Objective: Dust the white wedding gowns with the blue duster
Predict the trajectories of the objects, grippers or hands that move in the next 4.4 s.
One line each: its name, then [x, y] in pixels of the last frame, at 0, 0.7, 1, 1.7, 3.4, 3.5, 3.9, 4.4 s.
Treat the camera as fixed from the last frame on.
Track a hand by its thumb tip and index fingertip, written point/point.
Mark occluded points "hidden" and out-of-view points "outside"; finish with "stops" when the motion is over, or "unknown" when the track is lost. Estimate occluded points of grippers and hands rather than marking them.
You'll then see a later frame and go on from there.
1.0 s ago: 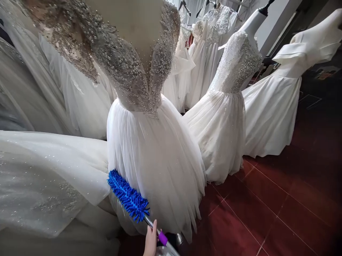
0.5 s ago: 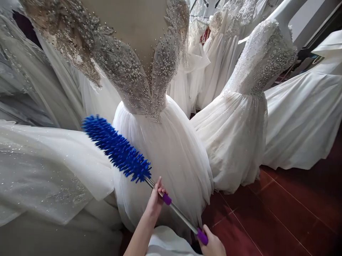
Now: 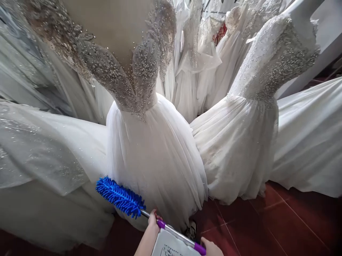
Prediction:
blue fluffy duster with metal and purple handle: [136, 208] [148, 188] [146, 224] [155, 178] [244, 182] [221, 160] [183, 130] [202, 154]
left hand: [158, 206]/[154, 214] [165, 191]/[166, 197] [164, 222]/[164, 226] [175, 189]/[173, 191] [264, 206]/[261, 211] [241, 176]/[240, 181] [193, 144]/[189, 147] [214, 169]/[210, 169]
right hand: [198, 252]/[197, 242] [207, 229]/[203, 227] unknown

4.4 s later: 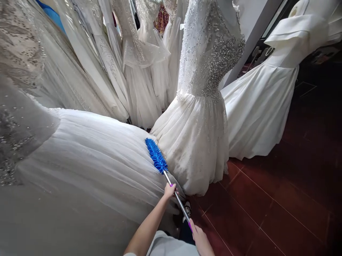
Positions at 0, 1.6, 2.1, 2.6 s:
blue fluffy duster with metal and purple handle: [162, 167] [174, 135] [180, 136] [182, 125]
left hand: [178, 182]/[174, 183] [197, 148]/[196, 151] [191, 144]/[190, 150] [194, 141]/[196, 147]
right hand: [190, 218]/[189, 229] [221, 180]/[216, 182] [207, 171]/[205, 177] unknown

